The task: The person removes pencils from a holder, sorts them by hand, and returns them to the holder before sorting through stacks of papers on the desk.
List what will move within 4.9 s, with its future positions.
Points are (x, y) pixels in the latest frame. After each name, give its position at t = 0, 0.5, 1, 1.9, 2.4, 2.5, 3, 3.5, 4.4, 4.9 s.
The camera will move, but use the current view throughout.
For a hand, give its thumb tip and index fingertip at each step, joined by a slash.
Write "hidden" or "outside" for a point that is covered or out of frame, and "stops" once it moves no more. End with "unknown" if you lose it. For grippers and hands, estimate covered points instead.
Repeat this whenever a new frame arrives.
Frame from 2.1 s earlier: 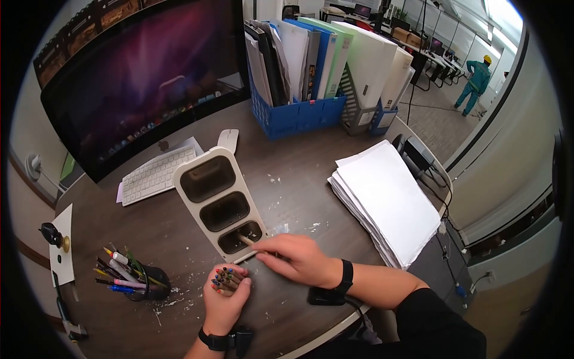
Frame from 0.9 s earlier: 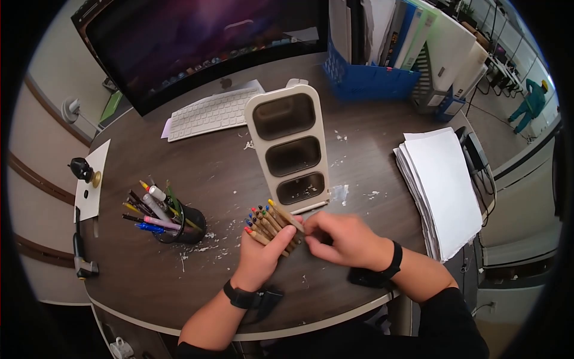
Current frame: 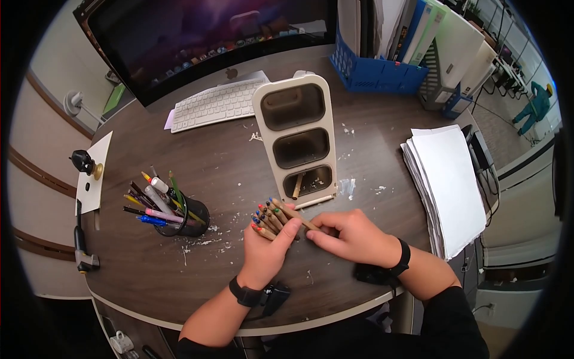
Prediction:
bunch of wooden colored pencils: (271, 223) (277, 225) (284, 227) (278, 223) (289, 233) (288, 232) (280, 226) (279, 227) (274, 225) (280, 225)
blue-tipped wooden pencil: (294, 215) (322, 186) (327, 180) (327, 180) (327, 180) (327, 180) (327, 180) (327, 180) hidden hidden
wooden colored pencil: hidden hidden hidden hidden hidden hidden (300, 218) (323, 197) (315, 183) (315, 183)
green-tipped wooden pencil: hidden hidden hidden hidden hidden hidden (287, 215) (295, 224) (319, 199) (311, 185)
left hand: (299, 223)/(293, 209) (299, 225)/(296, 212) (307, 233)/(306, 222) (300, 226)/(297, 217) (311, 237)/(312, 223) (311, 239)/(314, 221) (306, 230)/(305, 213) (304, 228)/(302, 225) (301, 224)/(296, 216) (305, 228)/(301, 213)
right hand: (312, 239)/(314, 232) (324, 211)/(327, 178) (321, 220)/(310, 195) (324, 211)/(322, 194) (313, 240)/(310, 226) (314, 241)/(309, 228) (311, 242)/(316, 233) (328, 213)/(331, 188) (340, 211)/(343, 204) (325, 213)/(326, 197)

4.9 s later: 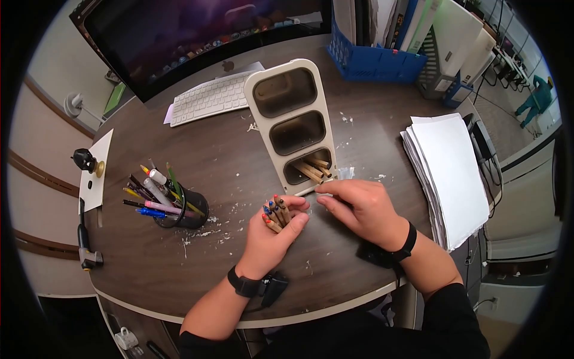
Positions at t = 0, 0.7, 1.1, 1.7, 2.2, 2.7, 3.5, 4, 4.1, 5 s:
bunch of wooden colored pencils: (277, 215) (280, 216) (281, 216) (272, 216) (272, 214) (288, 218) (281, 216) (273, 221) (273, 221) (286, 222)
wooden colored pencil: hidden (312, 220) (310, 224) (307, 219) (318, 179) (312, 168) (312, 168) (312, 168) (312, 168) hidden
red-tipped wooden pencil: hidden hidden hidden hidden hidden hidden hidden (279, 211) (283, 211) (345, 156)
left hand: (302, 217)/(299, 202) (305, 218)/(302, 203) (306, 220)/(303, 206) (301, 217)/(297, 206) (299, 213)/(292, 189) (309, 226)/(297, 183) (306, 223)/(302, 203) (287, 212)/(289, 205) (286, 211)/(289, 201) (306, 223)/(305, 214)
right hand: (323, 201)/(322, 185) (321, 206)/(316, 167) (317, 216)/(306, 174) (312, 222)/(317, 213) (326, 197)/(327, 211) (318, 205)/(316, 200) (317, 214)/(311, 189) (311, 237)/(313, 227) (317, 229)/(318, 223) (371, 161)/(377, 161)

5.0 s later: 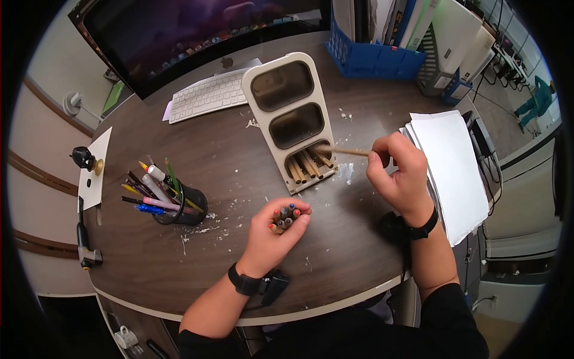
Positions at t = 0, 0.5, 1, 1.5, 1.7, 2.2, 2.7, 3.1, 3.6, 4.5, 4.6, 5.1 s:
bunch of wooden colored pencils: (285, 218) (284, 218) (284, 218) (279, 209) (280, 209) (278, 212) (275, 211) (281, 212) stops
red-tipped wooden pencil: (344, 151) (323, 158) (315, 162) (315, 162) (315, 162) (315, 162) hidden hidden hidden hidden hidden hidden
red-tipped wooden pencil: hidden hidden hidden (298, 199) (300, 200) (311, 196) (331, 166) (328, 162) (323, 162) (323, 162) hidden hidden
left hand: (305, 219)/(305, 209) (305, 219)/(305, 212) (305, 219)/(305, 210) (299, 210)/(294, 194) (301, 211)/(300, 196) (302, 212)/(302, 201) (294, 207)/(297, 198) (303, 214)/(306, 205) (303, 214)/(305, 207) (304, 215)/(306, 200) (305, 214)/(306, 194) (304, 215)/(309, 199)
right hand: (371, 157)/(376, 156) (333, 179)/(335, 162) (327, 190)/(326, 169) (314, 226)/(318, 214) (311, 227)/(316, 216) (324, 217)/(330, 211) (334, 178)/(345, 173) (333, 179)/(335, 164) (328, 196)/(328, 189) (320, 200)/(320, 215) (318, 203)/(316, 217) (323, 187)/(324, 206)

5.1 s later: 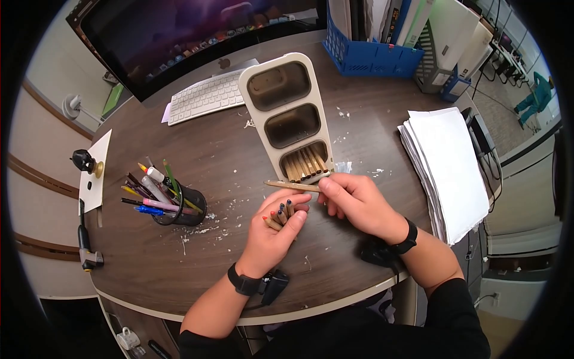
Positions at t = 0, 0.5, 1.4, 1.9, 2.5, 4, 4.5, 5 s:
wooden colored pencil: (293, 186) (316, 166) hidden hidden hidden hidden hidden hidden
dark blue-tipped wooden pencil: hidden hidden (294, 209) (290, 211) (296, 205) (301, 199) (339, 175) hidden
left hand: (302, 215)/(306, 198) (302, 216)/(307, 206) (303, 216)/(307, 206) (300, 214)/(307, 200) (296, 210)/(301, 199) (288, 207)/(296, 194) (296, 208)/(305, 202) (284, 201)/(283, 176)
right hand: (321, 186)/(322, 205) (344, 170)/(352, 172) (328, 186)/(326, 173) (310, 233)/(304, 217) (327, 214)/(318, 201) (320, 213)/(322, 201) (348, 186)/(347, 170) (320, 200)/(316, 187)

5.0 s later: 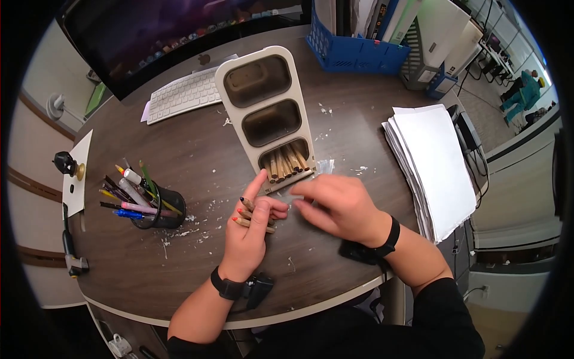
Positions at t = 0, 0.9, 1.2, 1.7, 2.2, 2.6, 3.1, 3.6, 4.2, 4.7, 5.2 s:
black-tipped wooden pencil: (250, 206) (258, 207) (257, 208) (257, 208) (265, 220) (306, 184) (294, 169) (280, 173) hidden hidden hidden
pink-tipped wooden pencil: hidden hidden hidden hidden (253, 222) (261, 223) (262, 223) (260, 223) (256, 220) (257, 216) (292, 189)
left hand: (265, 202)/(264, 176) (273, 205)/(273, 177) (270, 204)/(271, 178) (272, 206)/(273, 179) (267, 212)/(283, 192) (270, 208)/(286, 197) (270, 207)/(287, 199) (268, 206)/(282, 191) (253, 205)/(276, 185) (262, 207)/(285, 200) (257, 209)/(282, 196)
right hand: (302, 200)/(298, 186) (301, 200)/(293, 170) (300, 197)/(294, 172) (302, 197)/(297, 172) (291, 238)/(291, 227) (325, 190)/(330, 178) (308, 192)/(303, 176) (300, 207)/(290, 190) (293, 233)/(294, 223) (296, 220)/(301, 206) (324, 197)/(327, 189)

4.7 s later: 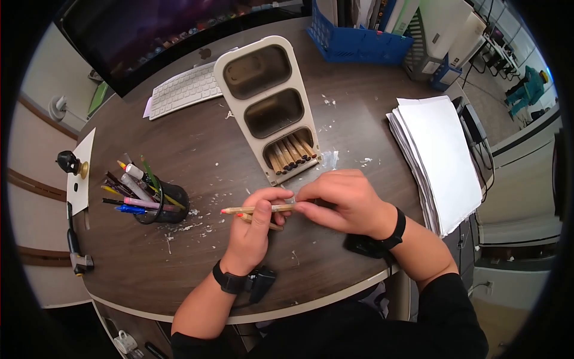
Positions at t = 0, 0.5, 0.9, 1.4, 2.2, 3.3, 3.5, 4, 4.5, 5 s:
pink-tipped wooden pencil: (260, 209) (296, 181) (286, 170) (279, 166) hidden hidden hidden hidden hidden hidden
orange-tipped wooden pencil: (260, 222) (262, 222) (263, 222) (267, 223) (295, 167) hidden hidden hidden hidden hidden
left hand: (264, 200)/(288, 192) (260, 202)/(285, 189) (267, 201)/(291, 193) (259, 201)/(287, 185) (282, 203)/(282, 177) (282, 204)/(277, 174) (280, 204)/(275, 176) (266, 192)/(261, 165) (265, 191)/(263, 164) (251, 182)/(261, 173)
right hand: (300, 213)/(305, 198) (328, 188)/(331, 180) (311, 200)/(303, 189) (297, 237)/(302, 224) (325, 178)/(328, 169) (322, 166)/(318, 145) (317, 165)/(312, 145) (306, 181)/(299, 147) (297, 184)/(289, 145) (299, 190)/(286, 159)

